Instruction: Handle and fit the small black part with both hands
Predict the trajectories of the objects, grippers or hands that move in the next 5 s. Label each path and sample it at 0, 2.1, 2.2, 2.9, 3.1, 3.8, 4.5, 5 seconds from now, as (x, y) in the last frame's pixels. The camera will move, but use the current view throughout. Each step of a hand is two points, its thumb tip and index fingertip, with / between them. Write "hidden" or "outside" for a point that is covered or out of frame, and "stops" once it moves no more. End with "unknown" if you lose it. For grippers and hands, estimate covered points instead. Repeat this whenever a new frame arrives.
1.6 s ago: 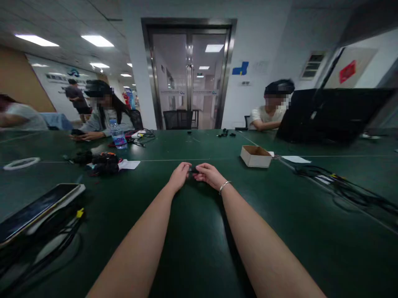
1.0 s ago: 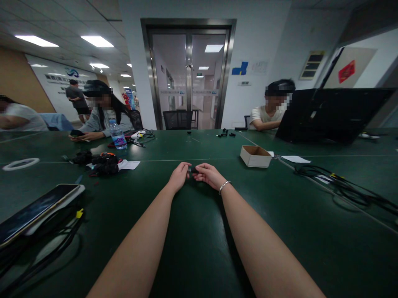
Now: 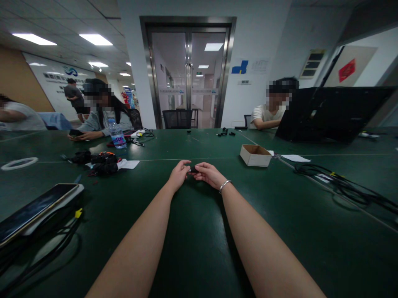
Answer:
left hand: (189, 166)/(192, 164) outside/(197, 288) (196, 238)/(205, 220) (191, 166)/(191, 174) (191, 166)/(191, 175) (191, 166)/(191, 170) (192, 168)/(193, 168) (192, 168)/(193, 166)

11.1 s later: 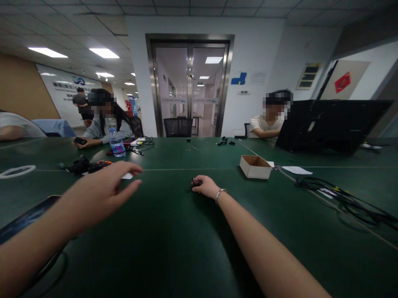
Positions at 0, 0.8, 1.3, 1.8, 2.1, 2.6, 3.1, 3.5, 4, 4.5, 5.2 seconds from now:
left hand: (153, 181)/(154, 171) (188, 176)/(191, 175) (189, 177)/(189, 174) (190, 178)/(191, 176) (190, 178)/(191, 175) (189, 178)/(189, 175) (190, 178)/(188, 177) (190, 175)/(188, 178) (188, 174)/(188, 178) (186, 172)/(185, 179) (183, 172)/(184, 179)
right hand: (193, 191)/(192, 185) (188, 182)/(189, 179) (191, 183)/(188, 177) (193, 184)/(188, 175) (192, 184)/(187, 175) (195, 179)/(193, 171) (194, 178)/(193, 172) (194, 178)/(193, 172) (195, 176)/(194, 173) (193, 179)/(193, 174) (192, 183)/(193, 176)

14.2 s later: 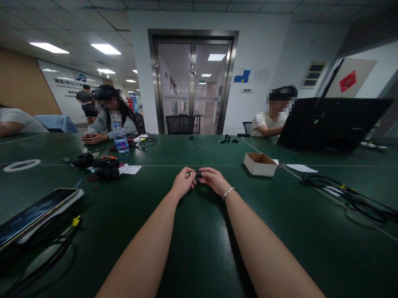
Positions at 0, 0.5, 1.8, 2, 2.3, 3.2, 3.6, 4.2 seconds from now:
right hand: (200, 174)/(200, 170) (200, 175)/(200, 171) (202, 173)/(201, 170) (202, 174)/(201, 170) (202, 174)/(201, 170) (202, 174)/(201, 170) (201, 174)/(201, 170) (196, 182)/(196, 176)

